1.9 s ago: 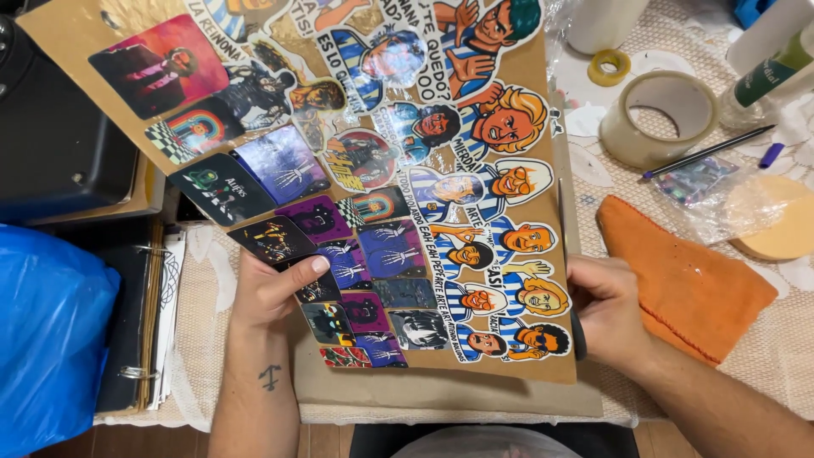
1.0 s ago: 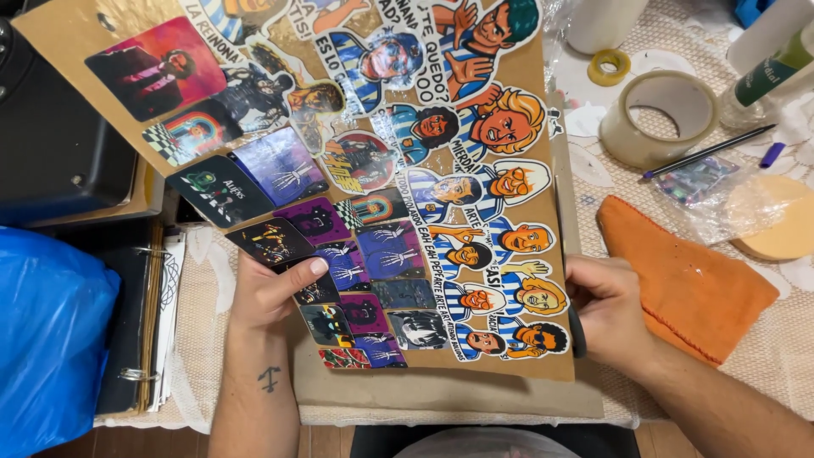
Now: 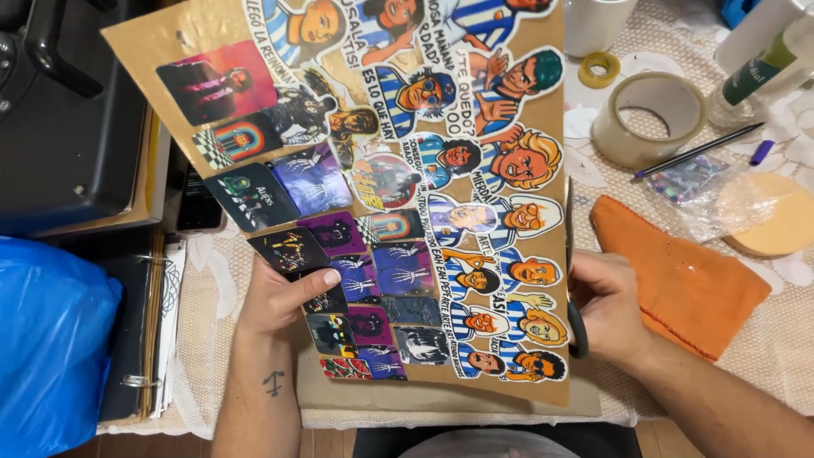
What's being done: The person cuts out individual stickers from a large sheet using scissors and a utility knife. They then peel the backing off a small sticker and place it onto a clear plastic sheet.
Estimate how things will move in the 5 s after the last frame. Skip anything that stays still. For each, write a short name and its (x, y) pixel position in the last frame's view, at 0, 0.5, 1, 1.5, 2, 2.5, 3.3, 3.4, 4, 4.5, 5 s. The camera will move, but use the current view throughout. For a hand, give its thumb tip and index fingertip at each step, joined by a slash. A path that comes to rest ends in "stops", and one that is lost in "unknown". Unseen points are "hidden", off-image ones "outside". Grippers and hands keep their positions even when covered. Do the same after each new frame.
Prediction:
brown sheet covered with stickers: (382, 188) (384, 190) (382, 189) (380, 188) (374, 192) (378, 193) (383, 194) (384, 194) (386, 195) (389, 199) (416, 211)
black-handled scissors: (570, 261) (572, 263) (567, 263) (565, 262) (562, 257) (564, 249) (568, 259) (568, 258) (569, 263) (578, 236) (682, 174)
left hand: (344, 266)/(335, 243) (344, 266)/(337, 245) (342, 266)/(336, 245) (341, 267)/(332, 244) (333, 269)/(323, 240) (334, 276)/(326, 250) (340, 271)/(333, 253) (340, 271)/(333, 253) (343, 271)/(339, 252) (344, 275)/(336, 250) (364, 290)/(356, 245)
right hand: (510, 313)/(534, 294) (508, 311)/(532, 291) (506, 307)/(530, 292) (500, 308)/(528, 292) (502, 306)/(514, 274) (506, 303)/(522, 274) (503, 305)/(529, 288) (500, 307)/(529, 290) (502, 301)/(532, 289) (515, 279)/(539, 267) (590, 236)/(626, 236)

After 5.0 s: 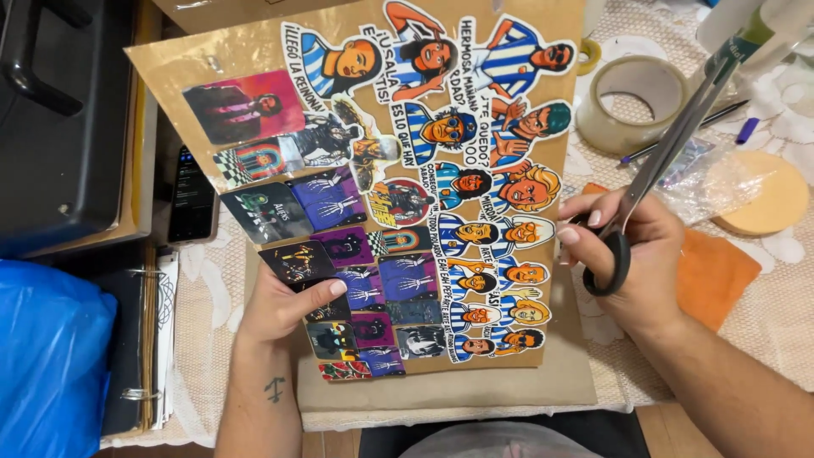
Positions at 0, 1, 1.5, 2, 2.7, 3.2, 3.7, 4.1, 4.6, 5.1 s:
brown sheet covered with stickers: (394, 204) (358, 201) (362, 207) (370, 217) (368, 220) (373, 215) (372, 213) (346, 262) (372, 342) (372, 342)
black-handled scissors: (649, 176) (527, 222) (531, 226) (535, 235) (599, 157) (617, 111) (614, 100) (632, 187) (505, 303) (511, 319)
left hand: (341, 284)/(332, 237) (308, 284)/(299, 251) (312, 287)/(303, 255) (321, 296)/(316, 269) (319, 297)/(313, 267) (322, 296)/(315, 246) (320, 296)/(313, 247) (303, 307)/(277, 254) (501, 426)/(503, 397) (482, 406)/(490, 410)
right hand: (564, 231)/(597, 231) (468, 271)/(482, 237) (465, 268)/(482, 240) (469, 269)/(503, 266) (532, 195)/(550, 196) (536, 156)/(564, 154) (537, 144)/(572, 141) (560, 239)/(587, 220) (484, 360)/(477, 315) (494, 367)/(485, 326)

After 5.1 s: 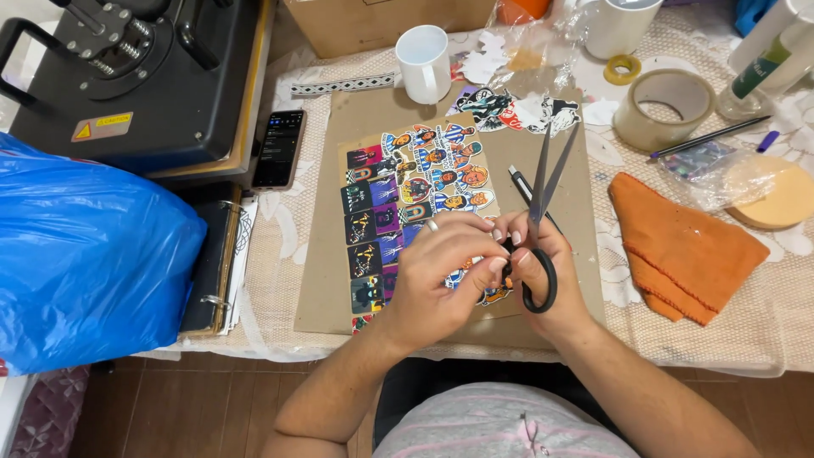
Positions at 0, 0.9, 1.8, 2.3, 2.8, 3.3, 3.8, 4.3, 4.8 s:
brown sheet covered with stickers: (415, 206) (415, 206) (415, 206) (415, 206) (415, 206) (415, 206) (415, 206) (425, 221) (379, 196)
black-handled scissors: (534, 223) (543, 227) (584, 248) (573, 241) (591, 248) (594, 233) (556, 248) (537, 246) (564, 233)
left hand: (501, 255)/(507, 257) (512, 257)/(519, 256) (311, 338)/(315, 338) (475, 290)/(473, 278) (490, 278)/(509, 265) (460, 271)/(464, 246) (315, 231)/(312, 222) (378, 216)/(374, 210) (316, 224)/(310, 216)
right hand: (519, 253)/(517, 242) (513, 266)/(524, 247) (560, 283)/(558, 252) (598, 262)/(547, 253) (520, 281)/(557, 261) (536, 260)/(560, 251) (532, 269)/(539, 246) (509, 269)/(514, 255) (533, 256)/(544, 256)

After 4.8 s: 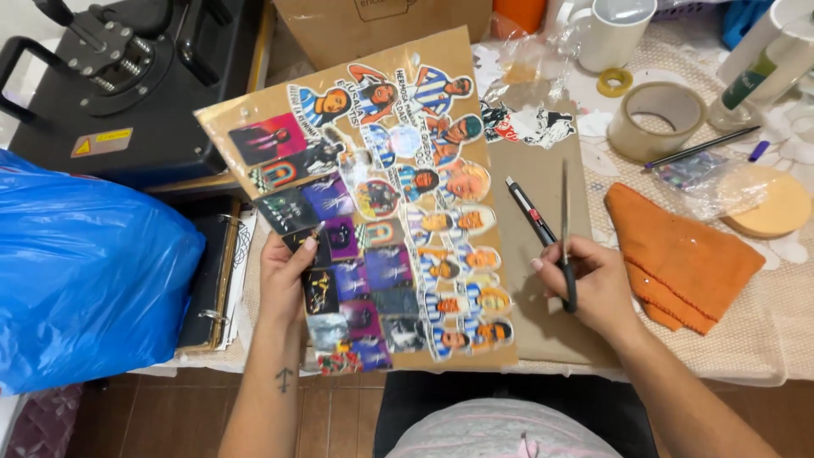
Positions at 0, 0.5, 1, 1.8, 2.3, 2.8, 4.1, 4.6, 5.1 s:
brown sheet covered with stickers: (382, 210) (379, 233) (389, 233) (391, 234) (389, 233) (384, 235) (403, 251) (404, 254) (408, 257)
black-handled scissors: (565, 242) (530, 275) (530, 273) (530, 271) (527, 279) (548, 263) (537, 264) (539, 270) (540, 287)
left hand: (316, 236)/(309, 228) (304, 267)/(297, 255) (306, 270)/(299, 258) (307, 272)/(300, 259) (305, 272)/(298, 260) (305, 274)/(298, 262) (320, 302)/(317, 286) (316, 308)/(310, 286) (317, 310)/(310, 294)
right hand: (534, 265)/(545, 266) (475, 307)/(493, 284) (473, 299)/(494, 283) (470, 306)/(488, 283) (470, 304)/(493, 288) (534, 307)/(514, 288) (491, 338)/(494, 315) stops

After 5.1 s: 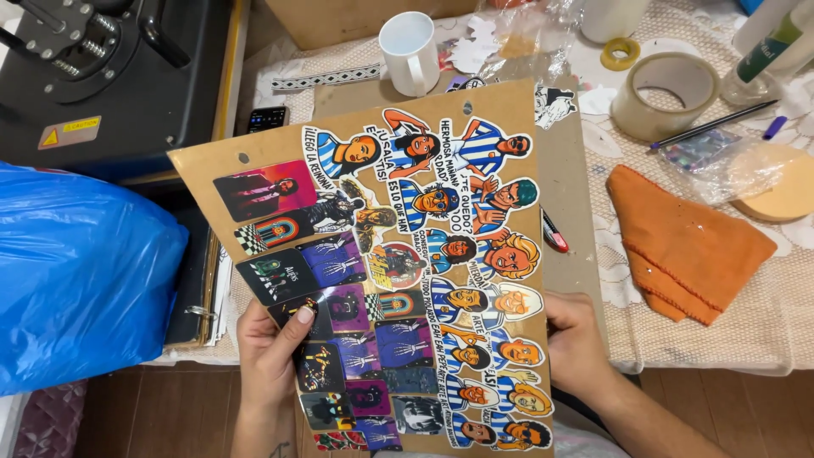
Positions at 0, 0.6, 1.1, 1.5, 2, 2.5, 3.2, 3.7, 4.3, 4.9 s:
brown sheet covered with stickers: (398, 268) (398, 273) (398, 274) (397, 275) (398, 276) (386, 247) (409, 261) (427, 292) (430, 290) (311, 95)
black-handled scissors: (546, 286) (547, 286) (547, 280) (546, 283) (548, 265) (638, 148) (657, 135) (571, 231) (585, 220) (655, 179)
left hand: (307, 313)/(300, 296) (309, 316)/(302, 298) (309, 317)/(302, 297) (309, 317)/(303, 298) (310, 318)/(305, 296) (299, 281)/(299, 262) (302, 266)/(315, 244) (319, 278)/(344, 253) (327, 275)/(353, 247) (272, 182)/(254, 167)
right hand: (489, 346)/(495, 319) (491, 345)/(496, 308) (490, 331)/(497, 308) (490, 324)/(499, 308) (495, 312)/(499, 276) (599, 203)/(610, 165) (610, 190)/(621, 159) (545, 264)/(568, 244) (566, 210)/(583, 226) (591, 200)/(617, 191)

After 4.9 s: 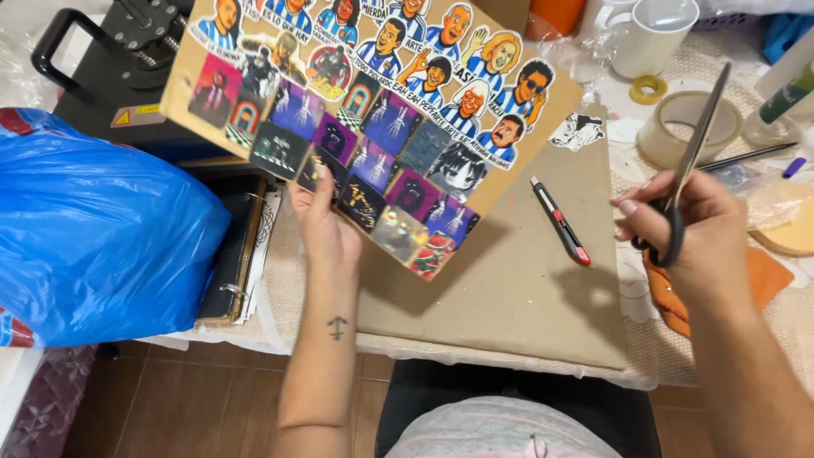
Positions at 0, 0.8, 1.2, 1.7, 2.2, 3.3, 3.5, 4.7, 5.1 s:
brown sheet covered with stickers: (369, 95) (367, 107) (347, 132) (283, 152) (377, 222) (473, 248) (480, 243) (502, 233) (502, 233)
black-handled scissors: (680, 184) (590, 229) (600, 231) (602, 231) (609, 229) (638, 190) (633, 184) (687, 214) hidden
red and black utility knife: (560, 221) (560, 221) (560, 221) (560, 221) (541, 209) (615, 178) (614, 178) hidden (625, 193)
bunch of black and white stickers: (579, 131) (579, 131) (579, 131) (579, 131) (579, 131) (579, 131) (579, 131) (552, 120) (560, 122)
left hand: (326, 168)/(309, 155) (342, 179)/(311, 161) (340, 189)/(313, 179) (285, 193)/(259, 186) (363, 278)/(339, 260) (472, 313)/(492, 284) (492, 339)/(487, 275) (424, 255)/(405, 171) (400, 201)/(379, 156)
right hand: (618, 206)/(643, 200) (552, 258)/(563, 217) (618, 255)/(612, 228) (426, 309)/(431, 244) (549, 251)/(537, 239) (622, 219)/(620, 223) (619, 215)/(613, 212) (541, 134)/(547, 112) (545, 141)/(563, 115)

